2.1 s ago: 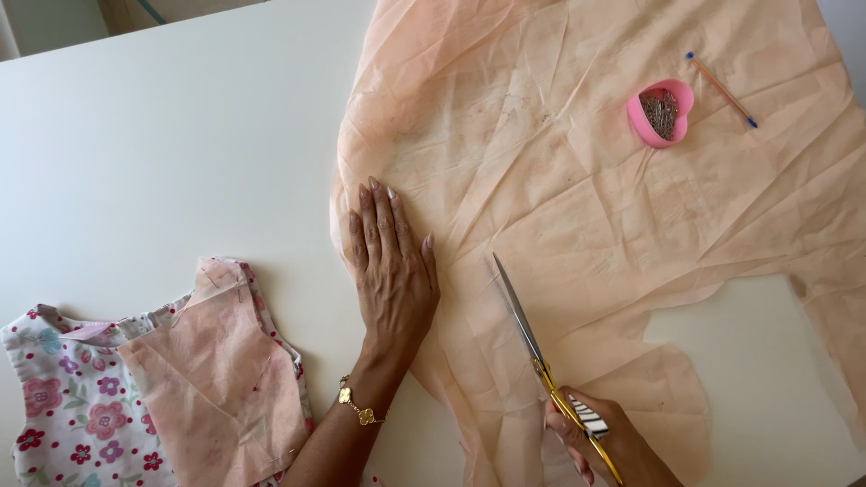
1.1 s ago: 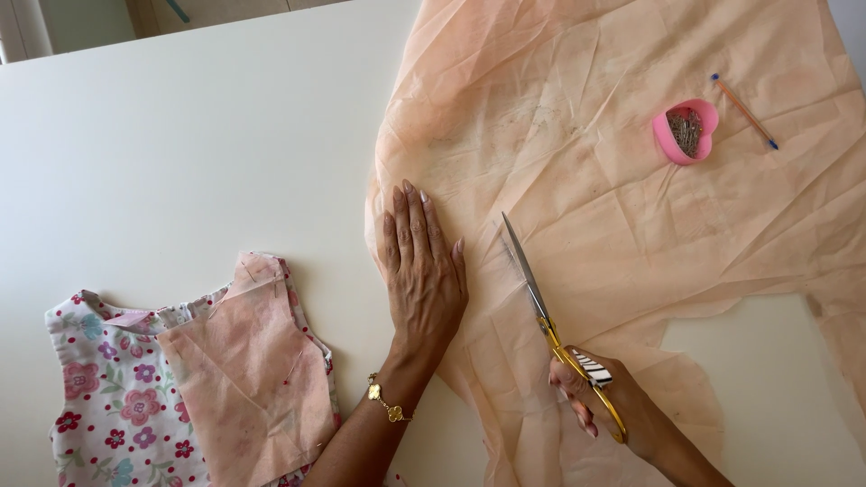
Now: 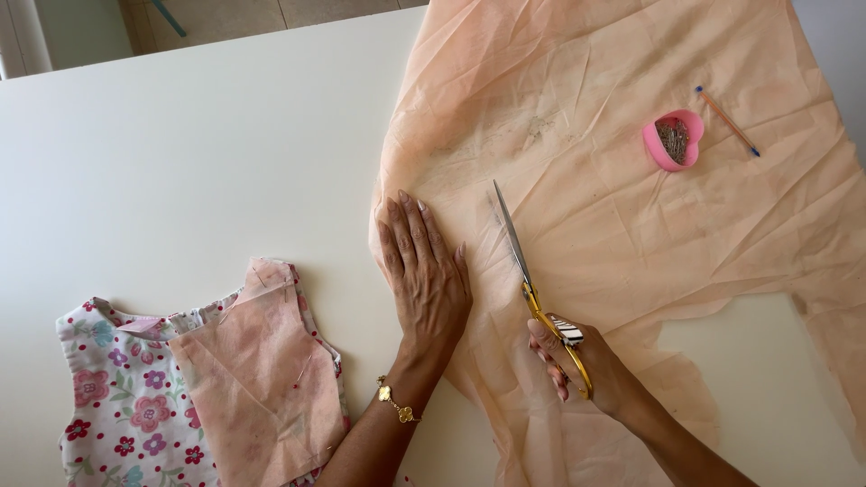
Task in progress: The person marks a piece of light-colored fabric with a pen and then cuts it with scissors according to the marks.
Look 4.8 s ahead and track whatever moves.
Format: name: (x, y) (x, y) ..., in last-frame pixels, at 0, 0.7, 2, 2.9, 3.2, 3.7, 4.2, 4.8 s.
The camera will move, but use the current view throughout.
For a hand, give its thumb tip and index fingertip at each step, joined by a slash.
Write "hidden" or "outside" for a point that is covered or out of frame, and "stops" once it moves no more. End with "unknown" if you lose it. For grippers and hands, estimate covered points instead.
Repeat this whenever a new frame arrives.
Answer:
gold-handled scissors: (530, 294) (515, 258) (506, 222) (498, 189) (535, 244) outside outside outside
large sheet of peach fabric: (612, 221) (614, 222) (615, 225) (618, 224) (623, 228) (652, 251) (737, 283) (768, 318)
left hand: (457, 247)/(424, 205) (459, 247)/(419, 207) (453, 250)/(421, 206) (453, 254)/(423, 209) (455, 257)/(426, 211) (491, 265)/(496, 230) outside outside
right hand: (533, 321)/(541, 356) (516, 278)/(518, 316) (501, 239)/(512, 275) (489, 205)/(500, 240) (542, 273)/(543, 301) outside outside outside

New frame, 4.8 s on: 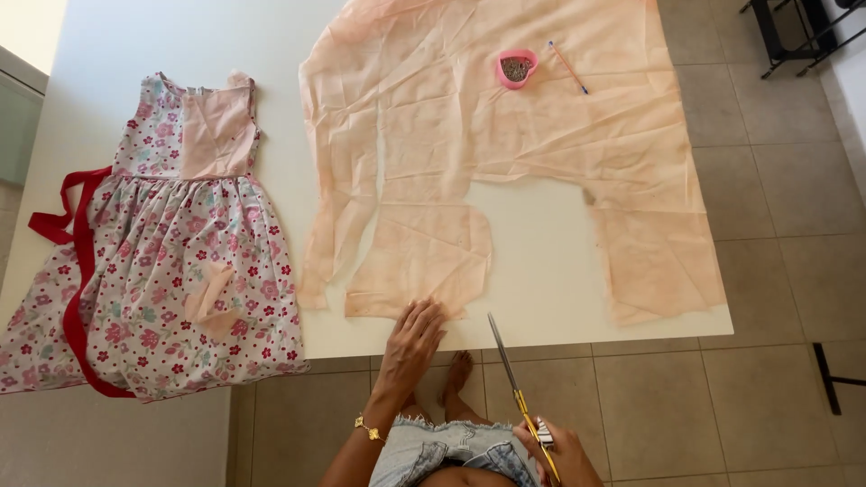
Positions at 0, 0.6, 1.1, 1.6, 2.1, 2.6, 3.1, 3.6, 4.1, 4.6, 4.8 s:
gold-handled scissors: (521, 399) (478, 396) (478, 398) (475, 381) (472, 359) (472, 359) (470, 343) (470, 338) (467, 318) (465, 310) (465, 296)
left hand: (443, 328)/(445, 312) (442, 339)/(442, 330) (432, 334)/(448, 316) (450, 346)/(452, 317) stops
right hand: (516, 429)/(521, 443) (466, 423)/(478, 444) (469, 426)/(476, 446) (463, 407)/(474, 427) (457, 381)/(470, 401) (456, 384)/(472, 405) (458, 360)/(465, 388) (454, 357)/(468, 384) (455, 333)/(457, 359) (453, 322)/(456, 351) (447, 308)/(463, 337)

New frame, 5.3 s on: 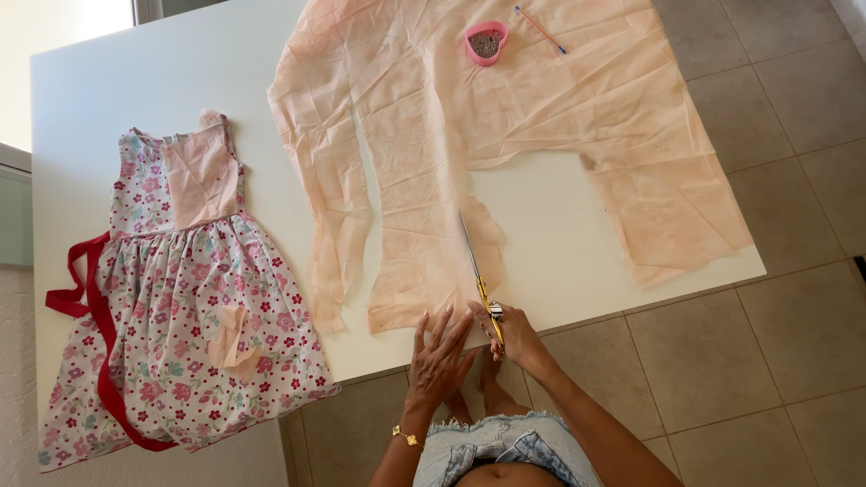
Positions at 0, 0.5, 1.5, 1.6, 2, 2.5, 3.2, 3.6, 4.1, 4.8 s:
gold-handled scissors: (483, 288) (479, 267) (471, 248) (471, 248) (463, 229) (462, 222) (451, 207) (451, 205) (444, 188) (437, 172)
large sheet of peach fabric: (482, 119) (483, 118) (481, 120) (480, 120) (479, 117) (481, 116) (474, 116) (473, 108) stops
left hand: (477, 346)/(472, 318) (478, 345)/(474, 315) (476, 346)/(471, 315) (476, 345)/(471, 315) (475, 344)/(470, 314) (475, 343)/(470, 313) (467, 344)/(467, 317) (457, 290)/(471, 269) (469, 296)/(482, 267) (465, 297)/(483, 268)
right hand: (466, 307)/(490, 331) (464, 279)/(490, 312) (455, 260)/(487, 295) (456, 260)/(488, 295) (446, 234)/(476, 265) (446, 231)/(474, 263) (437, 221)/(467, 247) (437, 216)/(461, 246) (434, 200)/(457, 231) (425, 184)/(449, 212)

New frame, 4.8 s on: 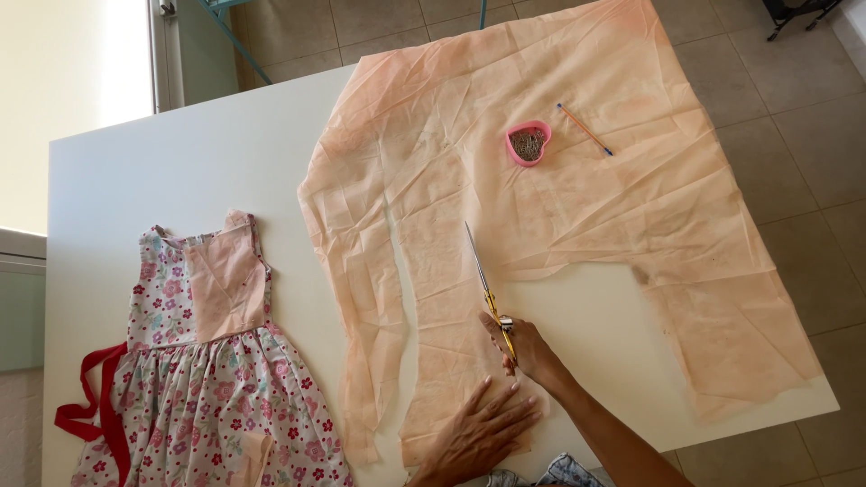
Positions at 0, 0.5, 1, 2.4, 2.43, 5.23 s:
gold-handled scissors: (490, 299) (486, 282) (479, 261) (466, 223) (465, 222) (448, 159)
right hand: (477, 315)/(503, 343) (470, 296)/(502, 323) (464, 271)/(490, 303) (451, 228)/(454, 255) (450, 225)/(452, 250) (430, 162)/(449, 190)

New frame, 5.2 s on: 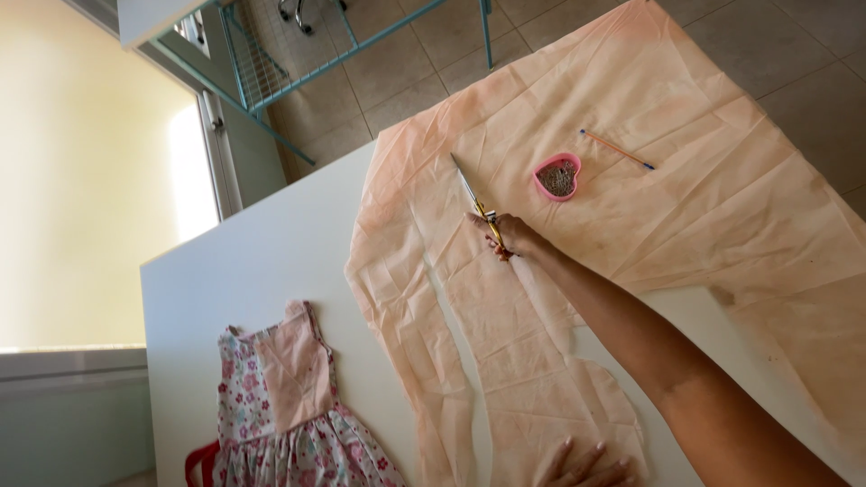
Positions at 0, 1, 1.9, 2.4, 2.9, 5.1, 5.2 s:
gold-handled scissors: (480, 207) (703, 256) (658, 241) (658, 241) (658, 241) hidden (538, 243)
large sheet of peach fabric: (568, 250) (573, 257) (545, 220) (539, 221) (533, 214) (527, 219) (525, 220)
left hand: outside/(635, 477) (380, 350)/(356, 351) (353, 197)/(373, 200) (362, 230)/(356, 218) (354, 174)/(343, 152) (456, 240)/(452, 231) (459, 244)/(454, 233)
right hand: (463, 215)/(488, 236) (725, 305)/(731, 257) (495, 89)/(487, 76) (454, 294)/(436, 262) (480, 333)/(469, 317) unknown

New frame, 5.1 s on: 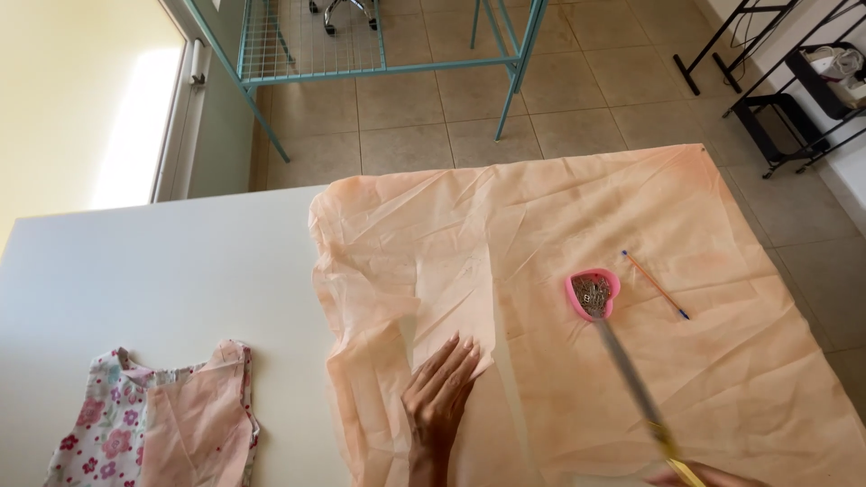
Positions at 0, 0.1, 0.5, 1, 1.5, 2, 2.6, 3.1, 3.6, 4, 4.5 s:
gold-handled scissors: hidden (586, 406) (514, 315) (497, 270) (494, 261) (487, 239) (483, 233) (482, 223) (483, 229) (545, 302) (424, 368)
large sheet of peach fabric: (558, 354) (558, 356) (562, 343) (543, 365) (544, 366) (547, 366) (548, 364) (549, 363) (550, 364) (535, 366) (535, 360)
left hand: (479, 362)/(480, 352) (485, 373)/(484, 358) (490, 372)/(493, 364) (502, 377)/(496, 369) (503, 377)/(500, 369) (504, 380)/(499, 370) (504, 380)/(499, 374) (506, 380)/(500, 375) (505, 378)/(499, 375) (499, 382)/(493, 364) (370, 312)/(369, 306)

